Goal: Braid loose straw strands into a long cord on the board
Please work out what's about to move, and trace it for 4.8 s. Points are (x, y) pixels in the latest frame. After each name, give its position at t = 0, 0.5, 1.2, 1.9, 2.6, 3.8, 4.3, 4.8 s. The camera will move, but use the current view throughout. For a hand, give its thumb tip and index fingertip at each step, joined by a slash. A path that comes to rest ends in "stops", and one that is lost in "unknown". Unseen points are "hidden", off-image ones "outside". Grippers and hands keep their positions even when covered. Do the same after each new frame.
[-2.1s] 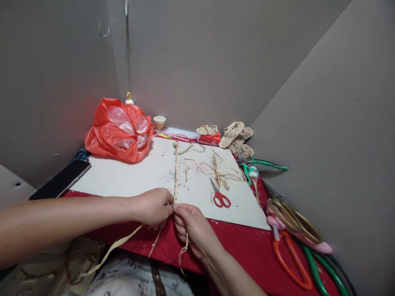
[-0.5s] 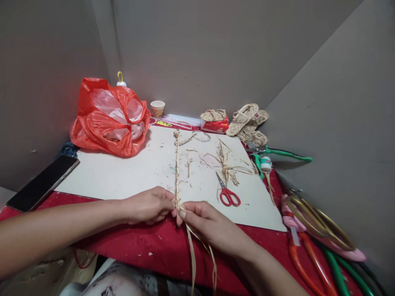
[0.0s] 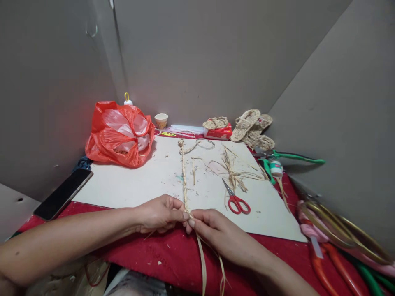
braided straw cord: (185, 183) (180, 186) (181, 190) (178, 184) (182, 186) (183, 192) (185, 188) (183, 187)
left hand: (193, 216)/(187, 225) (194, 217)/(182, 223) (193, 223)/(179, 225) (185, 219)/(177, 224) (169, 192)/(167, 195) (266, 134)/(269, 135) (239, 120)/(236, 125) (222, 150)/(220, 152)
right hand: (188, 220)/(188, 235) (189, 221)/(195, 240) (185, 241)/(187, 256) (179, 214)/(192, 232) (180, 217)/(191, 234) (186, 222)/(188, 233) (184, 223)/(192, 234) (185, 223)/(192, 234)

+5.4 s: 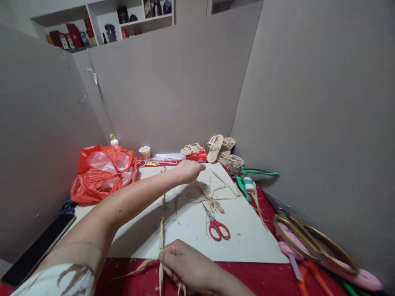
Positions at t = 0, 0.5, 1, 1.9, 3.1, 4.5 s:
long flat straw strand: hidden hidden hidden hidden (119, 212) outside
left hand: (195, 172)/(202, 173) (187, 173)/(189, 175) (171, 161)/(171, 165) (143, 206)/(141, 207) (124, 244)/(125, 251) (153, 257)/(155, 260)
right hand: (164, 264)/(170, 277) (163, 264)/(170, 276) (161, 264)/(169, 278) (155, 256)/(171, 279) stops

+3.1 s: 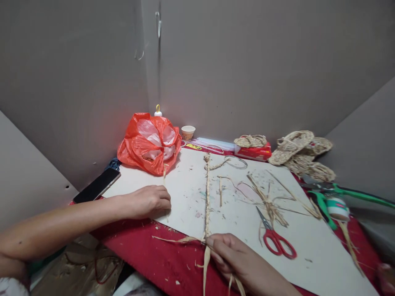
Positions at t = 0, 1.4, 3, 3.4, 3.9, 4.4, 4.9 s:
braided straw cord: (208, 206) (207, 203) (213, 206) (214, 211) (212, 212) (205, 210) (207, 206)
long flat straw strand: (165, 181) (138, 243) outside outside hidden hidden hidden
left hand: (169, 212)/(168, 217) (205, 238)/(202, 239) (203, 243)/(207, 244) (208, 258)/(207, 249) (191, 228)/(194, 216) (200, 247)/(203, 260) (202, 242)/(201, 250)
right hand: (204, 234)/(218, 262) (207, 236)/(220, 263) (205, 240)/(214, 257) (205, 244)/(216, 263) (204, 246)/(205, 255) (203, 253)/(208, 262) (205, 241)/(205, 256)

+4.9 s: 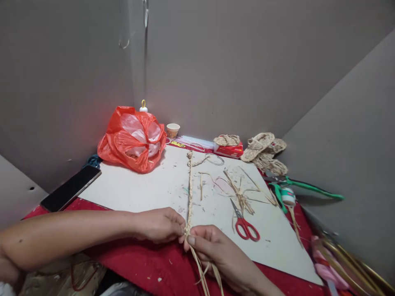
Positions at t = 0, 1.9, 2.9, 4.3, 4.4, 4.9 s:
braided straw cord: (190, 200) (182, 207) (189, 205) (192, 206) (194, 206) (194, 203)
left hand: (185, 235)/(184, 243) (188, 243)/(183, 251) (184, 244)/(185, 259) (195, 247)/(194, 253) (196, 246)/(194, 255) (193, 242)/(190, 249)

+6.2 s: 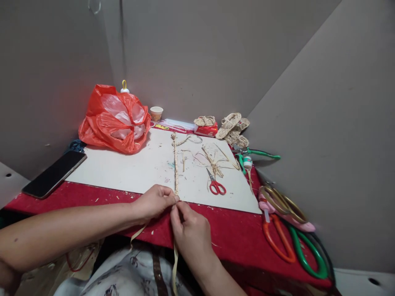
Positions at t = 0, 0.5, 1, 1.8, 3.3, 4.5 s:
left hand: (183, 198)/(171, 206) (184, 198)/(174, 206) (179, 199)/(175, 207) (173, 215)/(176, 205) (181, 204)/(176, 214) (174, 204)/(169, 214)
right hand: (173, 207)/(171, 211) (196, 206)/(193, 199) (175, 196)/(182, 214) (168, 202)/(177, 216) (183, 207)/(180, 218) (215, 184)/(218, 190)

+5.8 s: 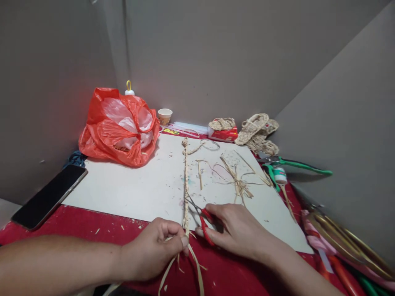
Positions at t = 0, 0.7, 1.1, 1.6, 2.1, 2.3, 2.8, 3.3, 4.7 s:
small red-handled scissors: (203, 216) (203, 216) (216, 226) (205, 229) (211, 229) (209, 231) (210, 230) (208, 239) (207, 247)
left hand: (192, 237)/(185, 253) (193, 233)/(187, 254) (192, 235)/(185, 252) (192, 233)/(186, 251) (191, 233)/(183, 251) (191, 235)/(183, 253) (187, 237)/(176, 253) (175, 244)/(173, 250) (189, 235)/(187, 250)
right hand: (202, 225)/(215, 226) (205, 218)/(216, 229) (218, 238)/(232, 241) (215, 242)/(224, 245) (221, 241)/(232, 246) (223, 246)/(229, 249) (214, 236)/(229, 250) (218, 247)/(232, 251) (217, 261)/(225, 261)

